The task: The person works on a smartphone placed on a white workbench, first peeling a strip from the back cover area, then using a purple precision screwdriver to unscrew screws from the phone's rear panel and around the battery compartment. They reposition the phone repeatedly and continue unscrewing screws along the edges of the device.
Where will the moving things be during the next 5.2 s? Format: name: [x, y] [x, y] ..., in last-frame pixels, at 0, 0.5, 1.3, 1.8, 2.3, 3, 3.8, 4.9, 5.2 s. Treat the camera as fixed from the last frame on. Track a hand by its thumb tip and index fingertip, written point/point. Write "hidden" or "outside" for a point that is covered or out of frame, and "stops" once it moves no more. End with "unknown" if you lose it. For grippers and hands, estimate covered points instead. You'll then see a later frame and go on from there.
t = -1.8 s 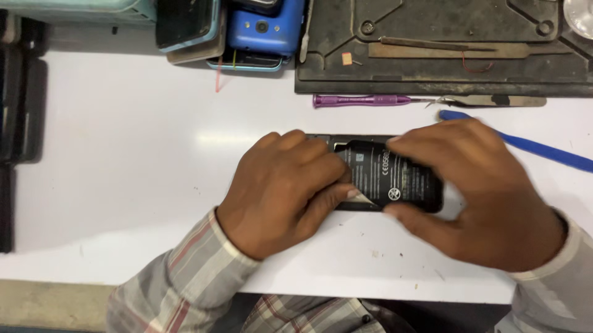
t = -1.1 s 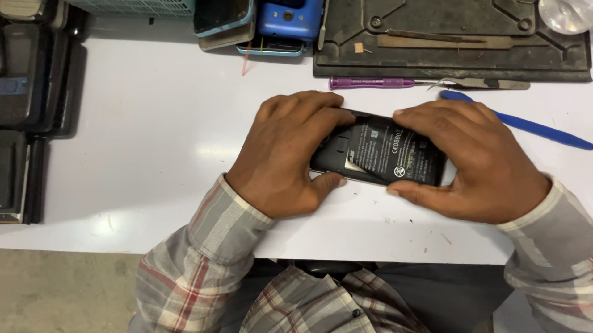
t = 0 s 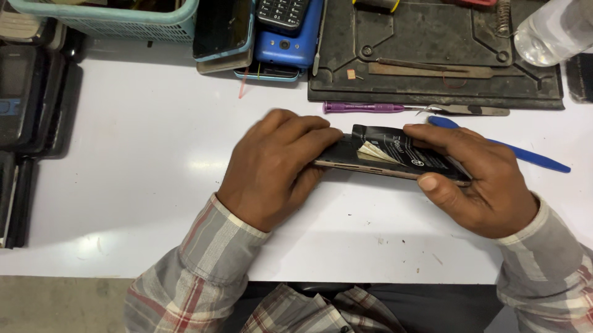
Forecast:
black smartphone with exposed battery: [389, 155] [395, 145] [402, 163] [403, 168] [397, 171] [386, 164] [359, 171] [369, 163] [372, 166]
left hand: [320, 165]/[336, 132] [316, 152]/[338, 109] [316, 173]/[328, 148] [326, 173]/[328, 150] [323, 175]/[323, 151] [327, 181]/[316, 153] [322, 207]/[321, 132] [303, 137]/[310, 108] [322, 72]/[326, 52]
right hand: [422, 179]/[417, 129] [480, 146]/[441, 109] [441, 172]/[474, 151] [448, 182]/[473, 160] [441, 185]/[465, 165] [426, 181]/[458, 139] [394, 173]/[402, 142] [496, 109]/[494, 95] [409, 116]/[412, 102]

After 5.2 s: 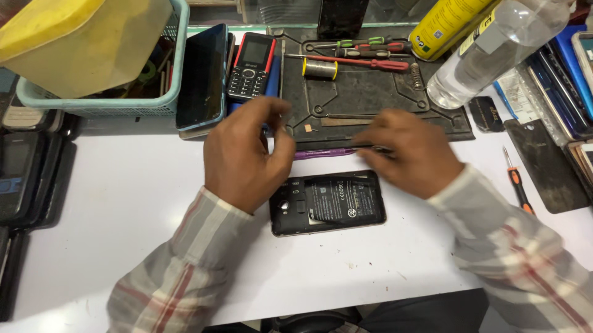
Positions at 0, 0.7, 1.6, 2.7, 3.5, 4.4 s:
purple precision screwdriver: [328, 153] [387, 69] [363, 90] stops
left hand: [281, 129]/[283, 113] [274, 134]/[271, 110] [287, 144]/[280, 122] [286, 143]/[281, 121] [287, 142]/[282, 120] [293, 140]/[286, 119]
right hand: [363, 156]/[364, 144] [381, 97]/[379, 86] [355, 111]/[357, 103] [356, 113]/[360, 104] [357, 111]/[360, 103] [362, 110]/[365, 99]

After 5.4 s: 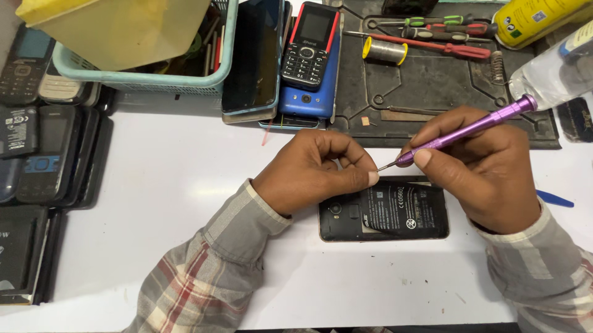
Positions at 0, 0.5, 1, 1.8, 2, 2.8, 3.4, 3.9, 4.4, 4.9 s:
purple precision screwdriver: [461, 134] [465, 166] [469, 166] [464, 158] [471, 149] [462, 182] [445, 184] [430, 202] [421, 232] [418, 234]
left hand: [371, 179]/[371, 178] [355, 148]/[366, 152] [356, 149]/[365, 151] [360, 151]/[362, 158] [357, 153]/[367, 154] [336, 187]/[335, 169] [332, 193]/[338, 173] [331, 190]/[341, 175] [335, 178]/[349, 172] [341, 184]/[351, 171]
right hand: [421, 158]/[420, 145] [411, 167]/[417, 152] [416, 165]/[424, 150] [414, 162]/[420, 146] [422, 153]/[425, 144] [412, 190]/[410, 183] [404, 195]/[402, 189] [386, 209]/[386, 203] [380, 239]/[378, 230] [374, 241]/[374, 232]

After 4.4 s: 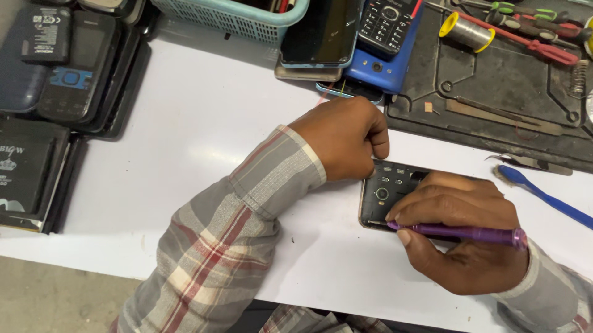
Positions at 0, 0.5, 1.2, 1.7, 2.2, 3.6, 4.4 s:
purple precision screwdriver: [449, 231] [446, 233] [438, 220] [440, 203] [440, 210] [432, 211] [434, 217]
left hand: [361, 160]/[376, 157] [366, 168]/[378, 157] [369, 165]/[383, 156] [438, 256]/[469, 218] [427, 228]/[437, 209] [405, 229]/[412, 214] [391, 231]/[408, 215]
right hand: [403, 230]/[403, 222] [396, 231]/[398, 223] [382, 225]/[410, 225] [389, 214]/[418, 141] [417, 245]/[416, 213] [426, 235]/[432, 204] [405, 240]/[446, 212]

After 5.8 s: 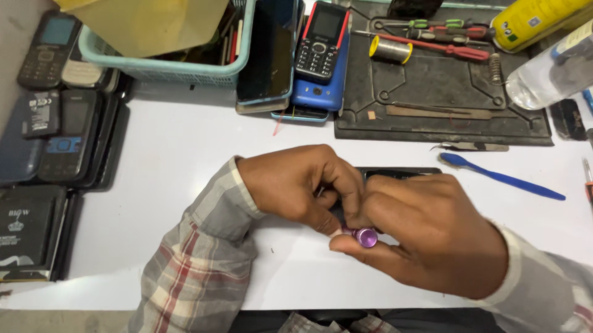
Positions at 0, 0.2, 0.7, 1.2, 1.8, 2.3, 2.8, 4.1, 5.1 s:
purple precision screwdriver: [359, 235] [353, 235] [457, 94] [418, 106] [424, 104] [418, 106] [422, 107] [427, 106] [420, 105]
left hand: [334, 240]/[352, 229] [328, 241]/[345, 228] [341, 171]/[344, 163] [331, 157]/[332, 148] [332, 158]/[333, 149] [334, 159]/[334, 151] stops
right hand: [338, 255]/[361, 225] [331, 252]/[356, 227] [434, 95]/[437, 83] [399, 105]/[402, 98] [404, 104]/[408, 97] [400, 105]/[404, 99] [403, 106]/[407, 99] [405, 104]/[409, 97] [400, 105]/[403, 96]

